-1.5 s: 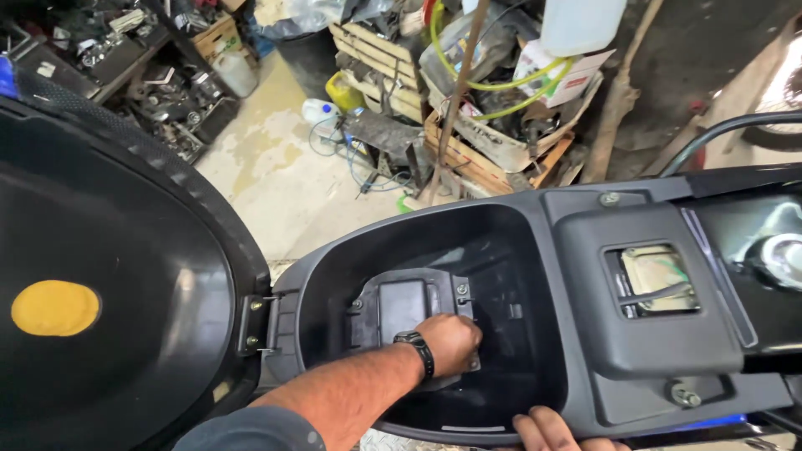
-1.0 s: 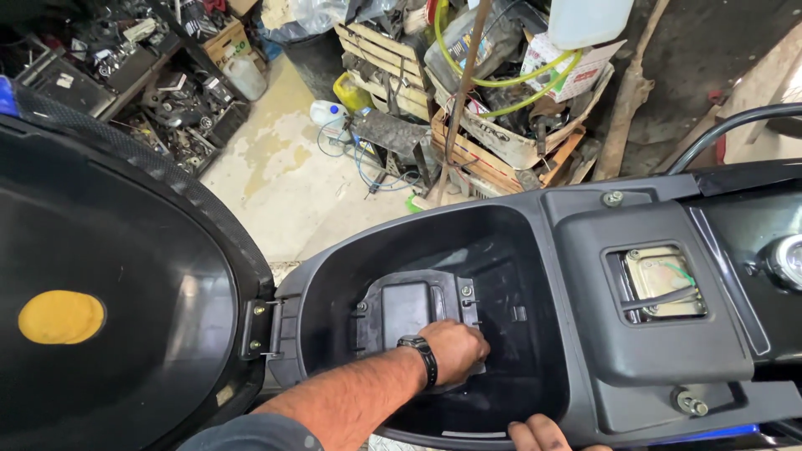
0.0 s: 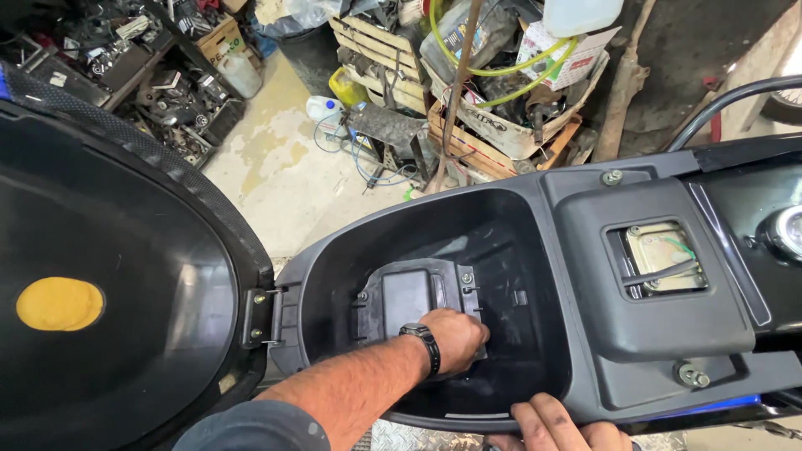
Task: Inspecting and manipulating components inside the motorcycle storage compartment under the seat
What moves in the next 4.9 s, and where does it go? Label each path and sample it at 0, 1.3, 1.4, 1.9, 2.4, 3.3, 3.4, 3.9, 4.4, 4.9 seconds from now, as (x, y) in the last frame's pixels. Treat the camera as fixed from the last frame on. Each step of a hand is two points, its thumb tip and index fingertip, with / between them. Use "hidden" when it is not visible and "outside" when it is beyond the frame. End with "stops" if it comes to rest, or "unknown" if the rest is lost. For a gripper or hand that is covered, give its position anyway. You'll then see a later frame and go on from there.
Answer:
left hand: (467, 353)/(472, 349) (476, 350)/(479, 342) (482, 340)/(492, 329) (555, 194)/(525, 189) (576, 200)/(568, 158) (641, 345)/(660, 178) (647, 346)/(666, 180) (712, 342)/(708, 220) (708, 270)/(728, 260) (714, 259)/(727, 258)
right hand: (490, 417)/(523, 399) (513, 427)/(511, 409) (560, 411)/(544, 391) (751, 355)/(779, 334) (741, 352)/(768, 332) (747, 324)/(770, 285) (722, 298)/(731, 263) (778, 293)/(764, 270) (756, 297)/(761, 248) (751, 289)/(766, 279)

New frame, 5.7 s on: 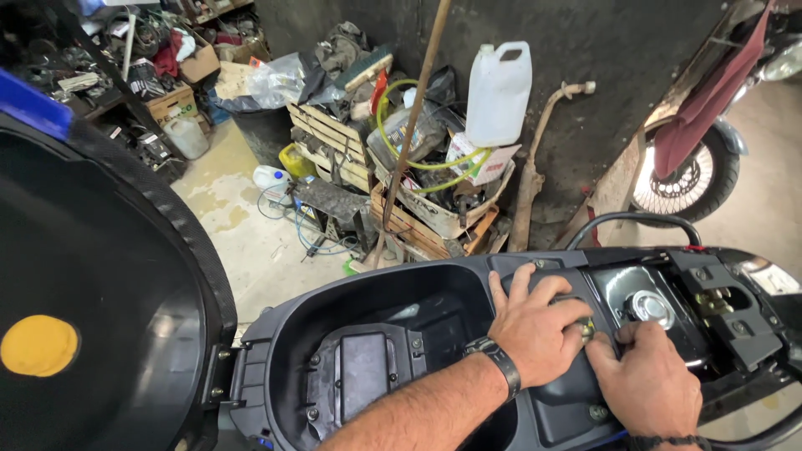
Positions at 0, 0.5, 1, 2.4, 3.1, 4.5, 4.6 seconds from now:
left hand: (572, 329)/(588, 315) (587, 340)/(577, 290) (602, 402)/(581, 284) (601, 400)/(580, 290) (604, 395)/(549, 279) (597, 393)/(549, 285) (597, 393)/(548, 287)
right hand: (597, 338)/(621, 342) (608, 352)/(610, 355) (610, 420)/(604, 399) (602, 419)/(601, 400) (592, 408)/(605, 398) (534, 255)/(553, 257) (531, 252)/(553, 257)

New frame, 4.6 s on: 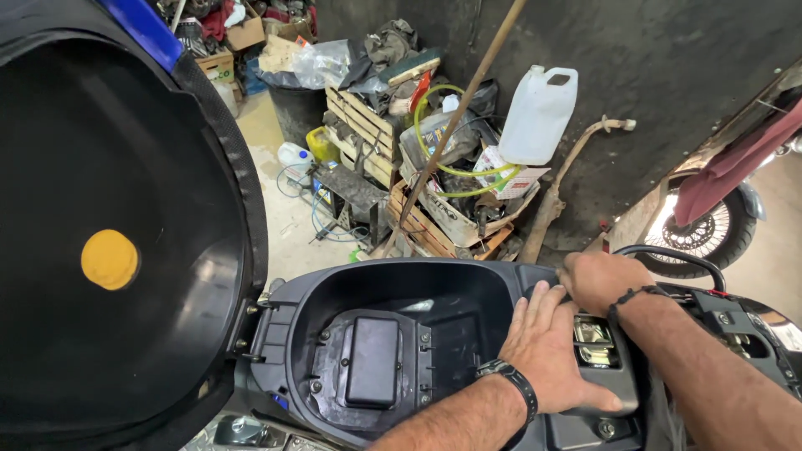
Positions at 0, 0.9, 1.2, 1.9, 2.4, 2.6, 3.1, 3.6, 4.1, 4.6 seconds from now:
left hand: (618, 410)/(577, 304) (620, 410)/(576, 308) (616, 407)/(572, 306) (611, 401)/(571, 307) (611, 403)/(573, 309) (609, 401)/(571, 306) stops
right hand: (558, 270)/(578, 279) (566, 272)/(583, 279) (564, 275)/(577, 277) (566, 277)/(574, 274) (548, 267)/(569, 276) (564, 275)/(568, 271) (570, 279)/(583, 280) (561, 274)/(583, 278) (572, 280)/(571, 273) (576, 278)/(581, 282)

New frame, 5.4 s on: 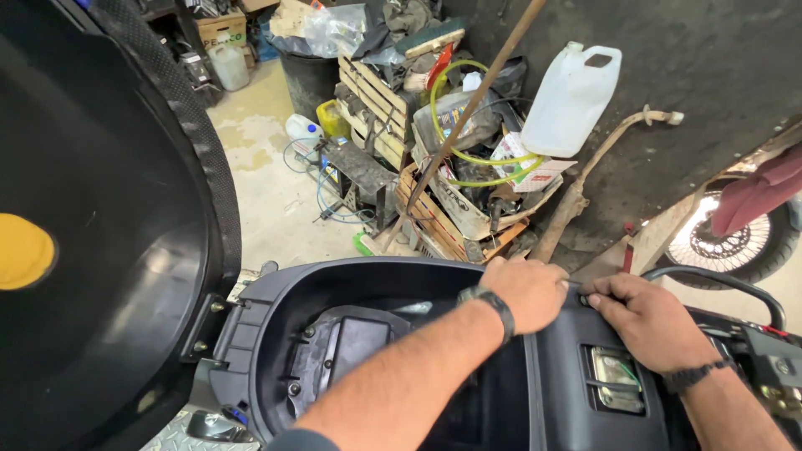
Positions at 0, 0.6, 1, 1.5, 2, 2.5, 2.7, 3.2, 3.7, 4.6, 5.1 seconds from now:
left hand: (564, 276)/(567, 270) (568, 277)/(563, 297) (566, 268)/(544, 282) (567, 271)/(546, 283) (562, 268)/(550, 276) (560, 268)/(549, 279) (561, 268)/(549, 280) (562, 269)/(548, 275) (565, 269)/(553, 278) (565, 272)/(548, 280) (554, 273)/(524, 289)
right hand: (594, 297)/(586, 298) (594, 302)/(586, 301) (593, 300)/(583, 292) (591, 290)/(604, 313) (595, 305)/(590, 304) (595, 308)/(603, 311) (592, 305)/(590, 305) (593, 306)/(576, 298) (577, 297)/(583, 291) (592, 302)/(604, 304) (670, 285)/(666, 290)

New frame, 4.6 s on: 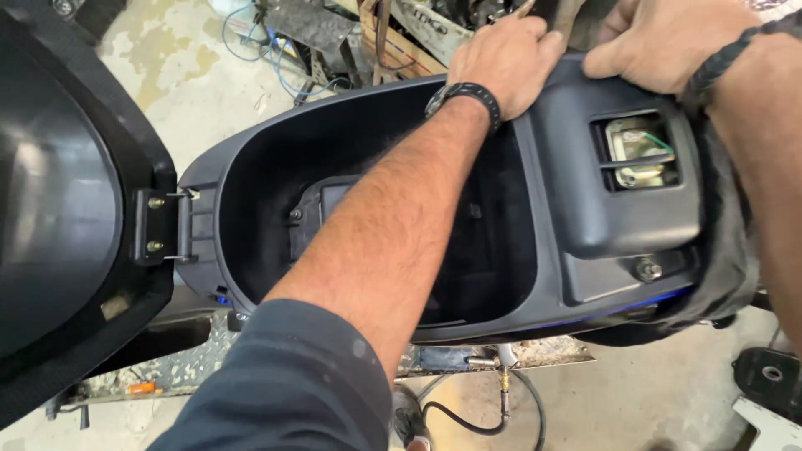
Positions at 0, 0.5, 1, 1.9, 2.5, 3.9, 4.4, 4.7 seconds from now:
metal bolt with washer: hidden hidden (690, 61) (609, 61) (567, 88) (579, 97) stops
left hand: (556, 33)/(537, 59) (540, 38)/(505, 78) (525, 18)/(500, 47) (518, 34)/(495, 64) (518, 46)/(494, 71) (513, 42)/(491, 61) stops
right hand: (597, 68)/(613, 64) outside/(701, 5) (699, 68)/(670, 59) (631, 69)/(613, 59) (577, 92)/(562, 91) (581, 105)/(579, 104) (583, 103)/(590, 99) (586, 103)/(585, 99)

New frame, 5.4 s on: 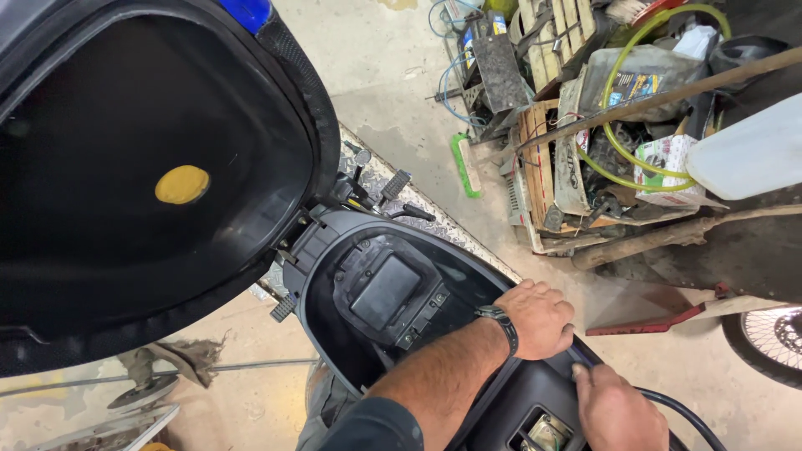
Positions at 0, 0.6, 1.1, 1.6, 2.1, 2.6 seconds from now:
left hand: (573, 330)/(561, 318) (573, 330)/(562, 317) (573, 330)/(561, 319) (576, 331)/(559, 320) (410, 315)/(407, 319) (439, 300)/(434, 301)
right hand: (580, 367)/(599, 386) (577, 371)/(600, 385) (575, 377)/(591, 388) (577, 377)/(593, 377) (576, 401)/(578, 405) (542, 436)/(553, 425)

